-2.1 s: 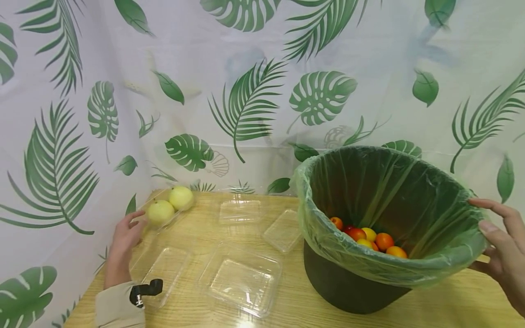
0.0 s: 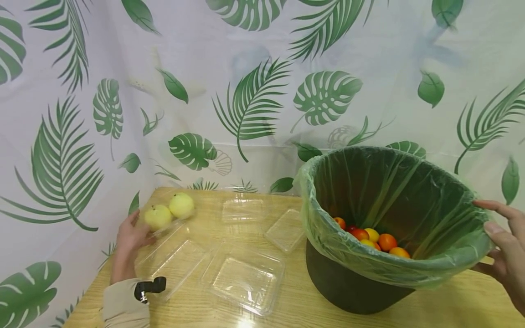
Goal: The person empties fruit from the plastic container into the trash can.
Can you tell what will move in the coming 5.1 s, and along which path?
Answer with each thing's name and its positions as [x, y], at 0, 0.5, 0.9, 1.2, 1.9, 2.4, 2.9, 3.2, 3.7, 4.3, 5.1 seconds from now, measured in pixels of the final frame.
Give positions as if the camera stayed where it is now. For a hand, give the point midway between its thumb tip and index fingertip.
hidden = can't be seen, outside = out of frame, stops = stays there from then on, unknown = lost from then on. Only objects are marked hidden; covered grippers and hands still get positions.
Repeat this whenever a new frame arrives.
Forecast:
clear plastic container: [168, 215] [169, 210] [164, 198] [165, 189] [184, 175] [200, 166] [224, 157] [238, 151] [275, 145] [323, 144] [339, 150]
yellow-green pear: [157, 217] [159, 211] [153, 200] [153, 192] [172, 179] [185, 169] [209, 158] [222, 153] [257, 147] [308, 151] [334, 162]
yellow-green pear: [181, 205] [183, 202] [179, 189] [179, 178] [202, 166] [218, 157] [244, 148] [259, 143] [297, 142] [345, 149] [363, 156]
left hand: [162, 216] [164, 206] [157, 197] [156, 191] [171, 178] [183, 169] [202, 156] [214, 150] [246, 142] [292, 141] [326, 153]

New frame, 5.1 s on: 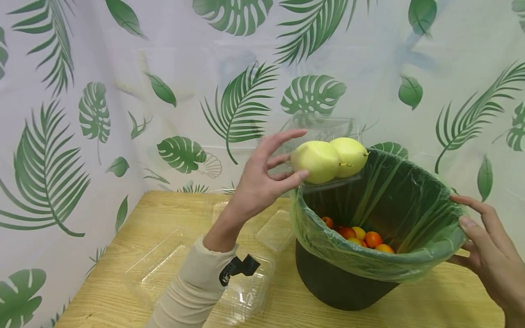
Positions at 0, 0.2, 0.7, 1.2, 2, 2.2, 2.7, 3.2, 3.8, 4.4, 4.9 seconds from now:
clear plastic container: [323, 151] [327, 151] [329, 152] [331, 156] [325, 155] [324, 155] [292, 148] [231, 159] [175, 171] [162, 191] [160, 195]
yellow-green pear: [315, 162] [318, 163] [324, 166] [330, 172] [348, 233] stops
yellow-green pear: [348, 157] [349, 158] [350, 159] [355, 164] [361, 212] [363, 225] stops
left hand: [311, 154] [315, 158] [323, 163] [329, 171] [321, 166] [319, 165] [268, 156] [211, 168] [169, 174] [156, 188] [155, 192]

